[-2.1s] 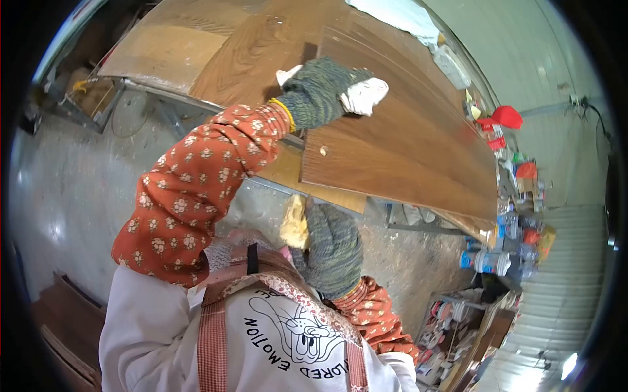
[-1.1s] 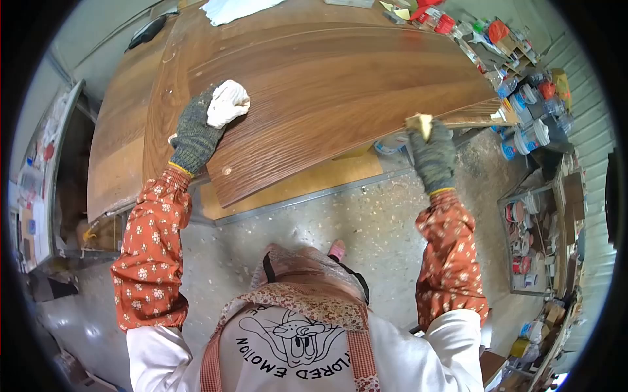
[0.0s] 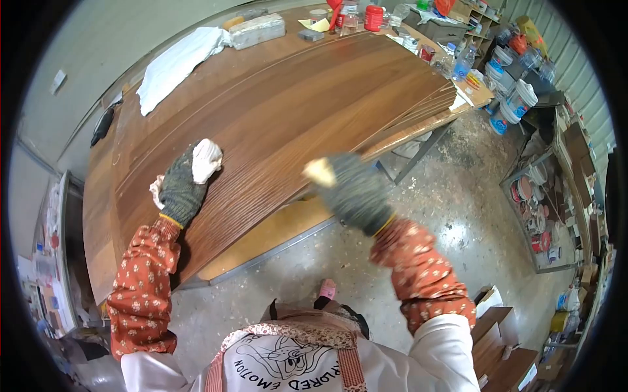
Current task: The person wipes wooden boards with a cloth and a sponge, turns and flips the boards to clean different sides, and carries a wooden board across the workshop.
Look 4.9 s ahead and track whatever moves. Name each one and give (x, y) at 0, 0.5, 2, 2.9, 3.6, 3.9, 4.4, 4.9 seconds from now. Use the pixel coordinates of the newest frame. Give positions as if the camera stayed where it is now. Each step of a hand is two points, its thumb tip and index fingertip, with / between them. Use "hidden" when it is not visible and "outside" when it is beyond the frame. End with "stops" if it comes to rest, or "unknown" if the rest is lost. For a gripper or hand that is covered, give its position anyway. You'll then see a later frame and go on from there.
white cleaning cloth: (203, 162) (200, 166) (355, 128) (326, 153) (327, 151) (408, 127) (428, 113) (364, 175)
yellow sponge: (320, 172) (338, 171) (440, 64) (443, 111) (475, 98) (470, 101) (470, 88) (432, 117)
large brown wooden board: (289, 134) (311, 128) (374, 85) (356, 107) (359, 101) (389, 84) (388, 98) (347, 130)
left hand: (205, 164)/(205, 151) (206, 167)/(205, 151) (358, 146)/(354, 110) (324, 155)/(319, 132) (327, 156)/(321, 131) (404, 131)/(402, 110) (453, 118)/(457, 99) (360, 174)/(355, 164)
right hand: (317, 183)/(317, 167) (336, 184)/(337, 162) (442, 65)/(440, 63) (446, 117)/(442, 104) (468, 100)/(467, 96) (466, 106)/(464, 98) (471, 92)/(465, 85) (432, 123)/(428, 112)

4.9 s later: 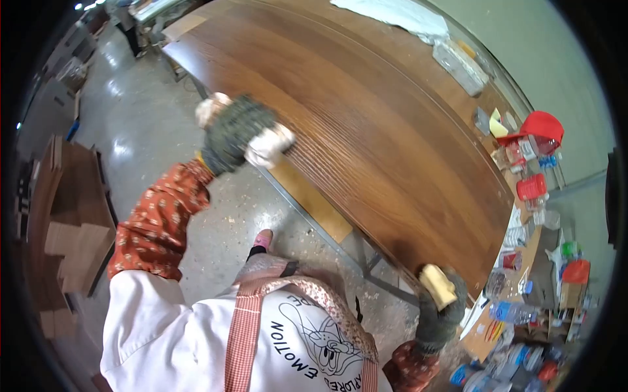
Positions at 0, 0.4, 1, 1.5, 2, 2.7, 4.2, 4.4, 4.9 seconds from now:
white cleaning cloth: (265, 145) (167, 134) (179, 201) (254, 56) (225, 37) (317, 102) (500, 325) (467, 294) (430, 273)
yellow sponge: (438, 285) (390, 239) (219, 34) (359, 28) (468, 101) (459, 97) (543, 331) (532, 319) (514, 288)
large brown wooden board: (358, 147) (420, 146) stops
left hand: (269, 143)/(272, 118) (181, 146)/(172, 141) (175, 192)/(182, 194) (249, 62)/(247, 49) (230, 40)/(233, 38) (311, 95)/(314, 82) (496, 329)/(502, 320) (470, 295)/(468, 296) (423, 269)/(427, 266)
right hand: (424, 288)/(445, 272) (369, 241)/(356, 204) (210, 33)/(215, 27) (332, 12)/(337, 17) (446, 76)/(449, 78) (439, 71)/(441, 73) (557, 331)/(558, 315) (543, 318)/(548, 310) (512, 301)/(537, 282)

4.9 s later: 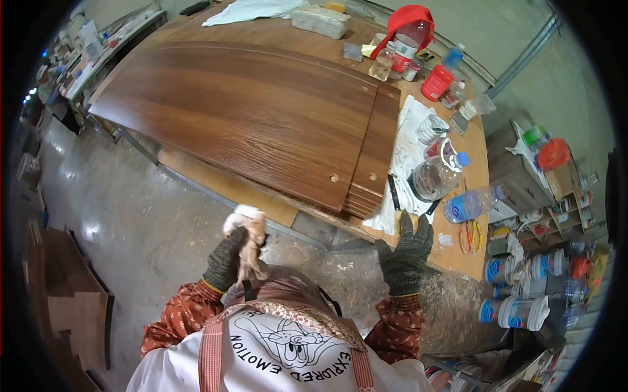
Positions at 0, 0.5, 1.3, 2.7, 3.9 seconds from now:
white cleaning cloth: (249, 233) (362, 262) (382, 286) (267, 173) (217, 157)
small plastic bottle with blue label: (471, 204) (472, 199) (448, 305) (463, 198) (463, 198)
left hand: (232, 232)/(248, 227) (366, 249)/(373, 249) (396, 268)/(399, 269) (270, 175)/(277, 156) (208, 175)/(215, 164)
right hand: (384, 241)/(414, 213) (462, 194)/(491, 200) (424, 299)/(422, 276) (396, 157)/(410, 136) (329, 127)/(329, 108)

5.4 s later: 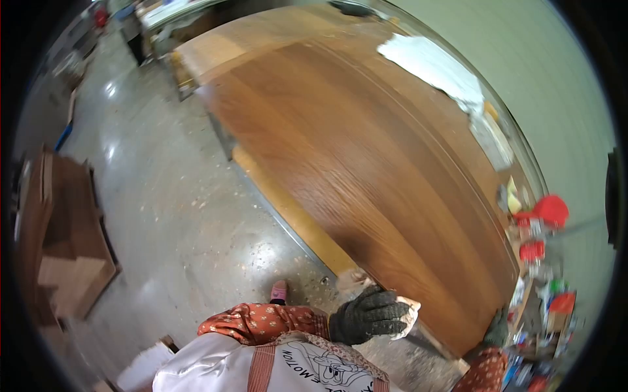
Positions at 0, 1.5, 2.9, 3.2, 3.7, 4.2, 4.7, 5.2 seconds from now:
white cleaning cloth: (402, 316) (481, 364) (510, 272) (481, 232) (371, 88) (329, 72) (480, 221) (514, 283)
large brown wooden board: (358, 181) (358, 181) (424, 194) (397, 153) (353, 115) (404, 155) (426, 201) (428, 216)
left hand: (369, 308)/(377, 298) (454, 373)/(471, 364) (327, 166)/(352, 153) (318, 159)/(335, 135) (307, 157)/(329, 141) (320, 152)/(330, 139) (324, 153)/(346, 137) (333, 172)/(357, 157)
right hand: (497, 314)/(504, 306) (477, 363)/(488, 360) (542, 260)/(548, 255) (490, 213)/(498, 211) (367, 73)/(372, 66) (341, 56)/(346, 51) (492, 205)/(496, 203) (526, 280)/(533, 278)

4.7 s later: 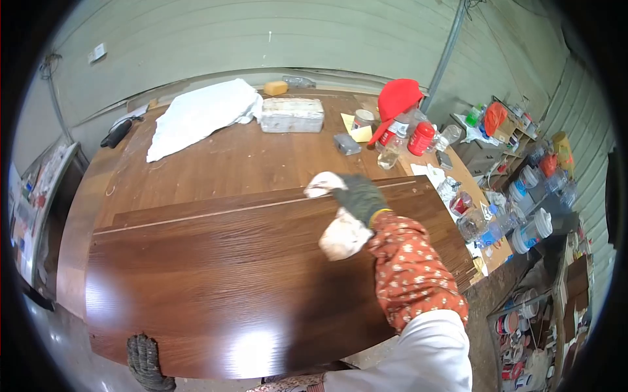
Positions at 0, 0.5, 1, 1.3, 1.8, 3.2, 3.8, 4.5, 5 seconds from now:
white cleaning cloth: (339, 218) (441, 195) (417, 196) (345, 204) (139, 241) outside (456, 358) outside (258, 294)
large brown wooden board: (265, 279) (292, 276) (289, 295) (247, 302) (130, 319) (293, 318) (274, 354) (316, 262) (325, 263)
left hand: (159, 361)/(151, 340) (178, 364)/(172, 343) (220, 374)/(223, 354) (186, 377)/(177, 356) (162, 379)/(153, 363) (243, 373)/(243, 353) outside (210, 164)/(198, 165) (229, 195)/(227, 184)
right hand: (333, 191)/(337, 178) (449, 179)/(455, 168) (419, 170)/(418, 152) (344, 195)/(340, 181) (137, 237)/(135, 221) outside/(490, 388) (481, 351)/(483, 341) outside/(462, 388) (272, 299)/(268, 279)

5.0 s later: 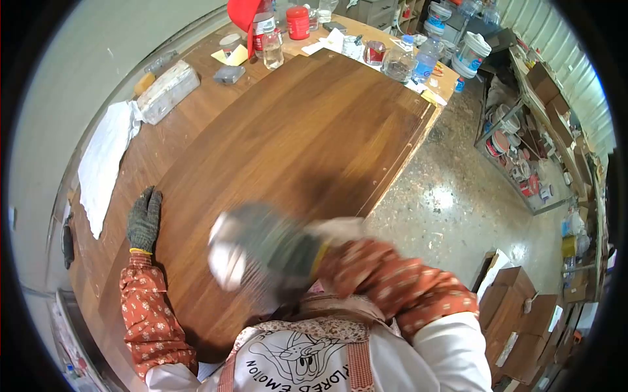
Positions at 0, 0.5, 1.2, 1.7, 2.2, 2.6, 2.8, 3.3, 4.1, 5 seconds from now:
white cleaning cloth: (232, 255) (215, 232) (279, 70) (108, 330) (129, 252) outside outside (169, 388) (272, 253) (221, 172)
large brown wooden board: (280, 181) (272, 172) (183, 282) (147, 326) (239, 189) stops
left hand: (156, 196)/(151, 190) (154, 194)/(146, 188) outside outside outside outside outside outside (155, 375)/(144, 365) (227, 171)/(208, 159)
right hand: (246, 250)/(229, 235) (242, 197)/(223, 184) (289, 69)/(280, 55) (116, 329)/(112, 321) (113, 246)/(112, 249) outside outside (160, 386)/(152, 373) (277, 232)/(258, 219) (433, 101)/(435, 86)

